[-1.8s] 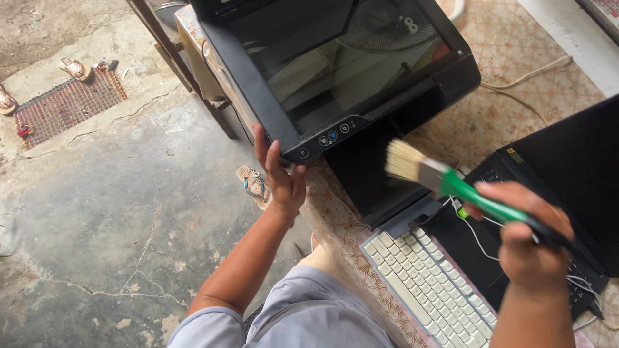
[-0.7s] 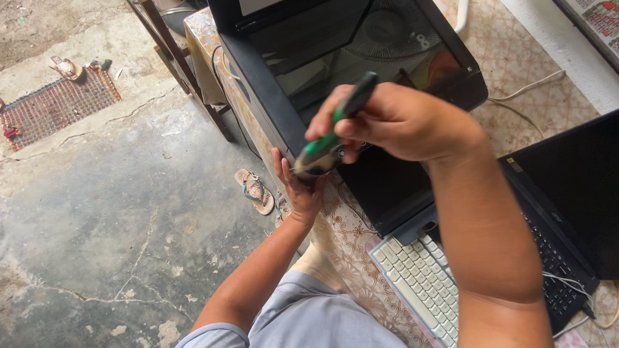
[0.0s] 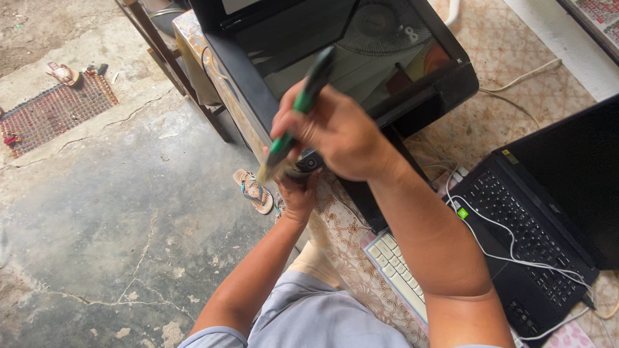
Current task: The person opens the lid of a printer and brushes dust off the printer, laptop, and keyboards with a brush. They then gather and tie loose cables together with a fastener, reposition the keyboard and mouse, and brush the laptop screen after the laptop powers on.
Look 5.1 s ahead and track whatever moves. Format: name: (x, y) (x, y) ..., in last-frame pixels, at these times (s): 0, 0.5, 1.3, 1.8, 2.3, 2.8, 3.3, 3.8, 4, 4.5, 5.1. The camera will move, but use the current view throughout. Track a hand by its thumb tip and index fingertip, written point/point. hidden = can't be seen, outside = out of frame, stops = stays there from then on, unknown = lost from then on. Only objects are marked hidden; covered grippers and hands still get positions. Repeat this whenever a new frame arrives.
green-handled paintbrush: (290, 130) (404, 117) (523, 83) (490, 76) (487, 53) (500, 39) (489, 60) (471, 44) (476, 32) outside (507, 80)
right hand: (292, 119)/(292, 120) (420, 97)/(422, 99) (518, 75)/(522, 82) (494, 71)/(500, 70) (493, 47)/(501, 45) (505, 31)/(511, 43) (492, 35)/(497, 56) (475, 18)/(489, 32) (474, 6)/(485, 18) outside (486, 79)/(513, 78)

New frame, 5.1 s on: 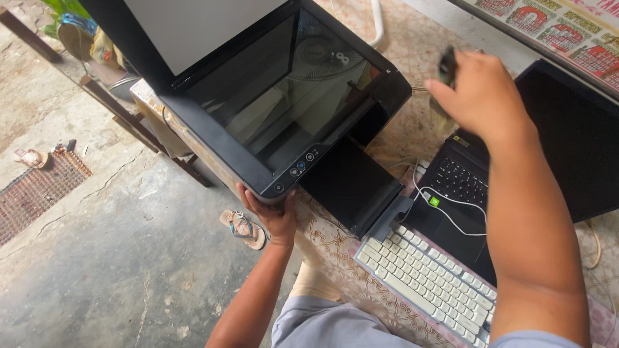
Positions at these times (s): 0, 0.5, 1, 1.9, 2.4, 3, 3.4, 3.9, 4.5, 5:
green-handled paintbrush: (445, 82) (532, 278) (525, 337) (466, 338) outside (480, 333) (478, 332) (482, 337) (543, 340) (522, 229)
printer scanner lid: (198, 27) (198, 27) (220, 35) (273, 55) (216, 31) (186, 18) (259, 75) (257, 83) stops
left hand: (293, 193)/(246, 191) (180, 162)/(157, 145) unknown
right hand: (426, 85)/(450, 79) (538, 277)/(540, 272) (539, 340)/(539, 344) (482, 347)/(480, 337) outside (501, 342)/(498, 337) (496, 339)/(492, 332) (506, 347)/(499, 339) outside (512, 223)/(520, 218)

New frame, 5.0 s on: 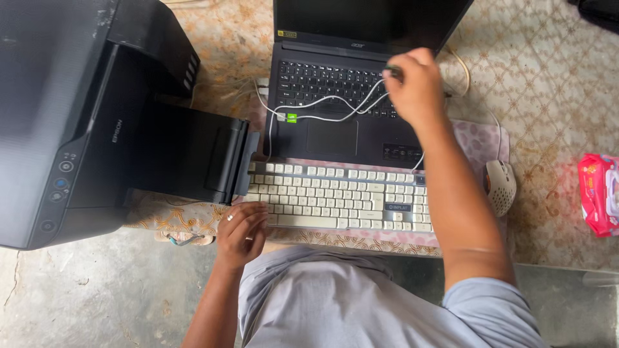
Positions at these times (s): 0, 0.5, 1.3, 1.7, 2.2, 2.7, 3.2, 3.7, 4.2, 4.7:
green-handled paintbrush: (395, 72) (334, 37) (354, 49) (296, 7) (288, 22) (303, 25) (400, 23) (423, 31) (479, 24) (451, 61)
right hand: (384, 73)/(388, 62) (341, 36)/(340, 30) (353, 56)/(355, 48) (300, 8)/(302, 1) (293, 27)/(292, 17) (296, 33)/(298, 25) (401, 24)/(409, 8) (436, 39)/(436, 30) (482, 22)/(490, 20) (452, 59)/(458, 57)

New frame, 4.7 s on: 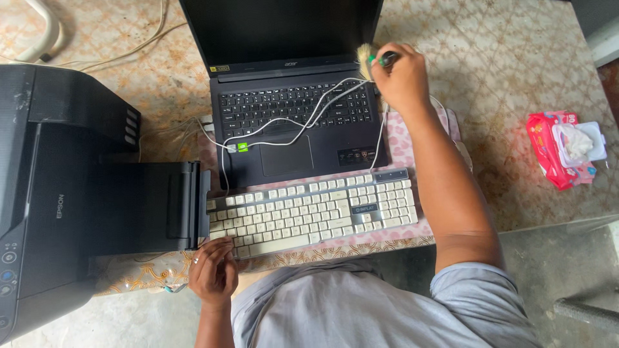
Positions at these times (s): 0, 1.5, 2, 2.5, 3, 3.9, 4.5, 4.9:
green-handled paintbrush: (377, 61) (363, 75) (336, 80) (242, 126) (245, 109) (323, 99) (361, 50) (258, 80)
right hand: (377, 58)/(382, 56) (359, 82)/(365, 79) (332, 82)/(337, 80) (244, 111)/(247, 110) (239, 96)/(243, 96) (313, 88)/(326, 84) (353, 54)/(361, 51) (267, 68)/(266, 66)

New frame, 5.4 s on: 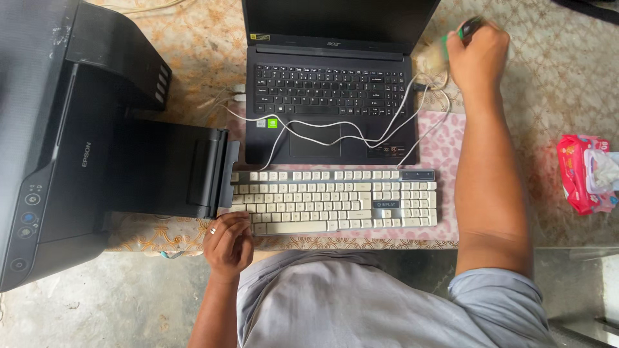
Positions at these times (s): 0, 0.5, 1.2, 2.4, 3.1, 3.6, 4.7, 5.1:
green-handled paintbrush: (449, 43) (428, 104) (455, 119) (460, 136) (329, 162) (366, 147) (441, 153) (445, 144)
black printer output tray: (170, 168) (170, 168) (170, 168) (170, 168) (170, 168) (170, 168) (161, 162) (131, 176)
left hand: (243, 228)/(246, 221) (243, 222)/(247, 220) (244, 222)/(248, 220) (240, 226)/(244, 222) (241, 230)/(241, 223) (250, 237)/(248, 218) (210, 206)/(207, 198) (163, 220)/(163, 209)
right hand: (453, 31)/(458, 34) (443, 95)/(441, 94) (452, 121)/(456, 119) (460, 145)/(463, 143) (342, 168)/(343, 157) (372, 157)/(377, 150) (459, 166)/(457, 159) (456, 149)/(452, 147)

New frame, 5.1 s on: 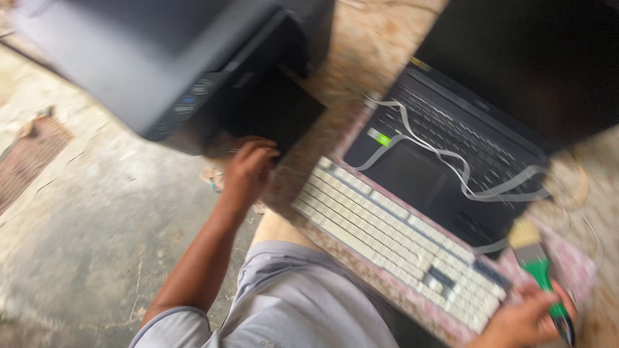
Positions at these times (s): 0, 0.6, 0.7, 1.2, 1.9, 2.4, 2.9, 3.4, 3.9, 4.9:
green-handled paintbrush: (540, 273) (538, 263) (538, 261) (534, 274) (536, 270) (536, 272) (537, 273) (536, 269) (530, 277) outside
black printer output tray: (273, 116) (259, 117) (259, 117) (258, 109) (252, 112) (259, 108) (252, 103) (248, 103) hidden hidden
left hand: (269, 161)/(277, 155) (303, 186)/(301, 165) (302, 182)/(299, 159) (288, 154)/(283, 137) (283, 151)/(276, 132) (275, 137)/(274, 119) (260, 118)/(261, 104) (247, 118)/(246, 109) (308, 150)/(312, 132) (358, 178)/(363, 167)

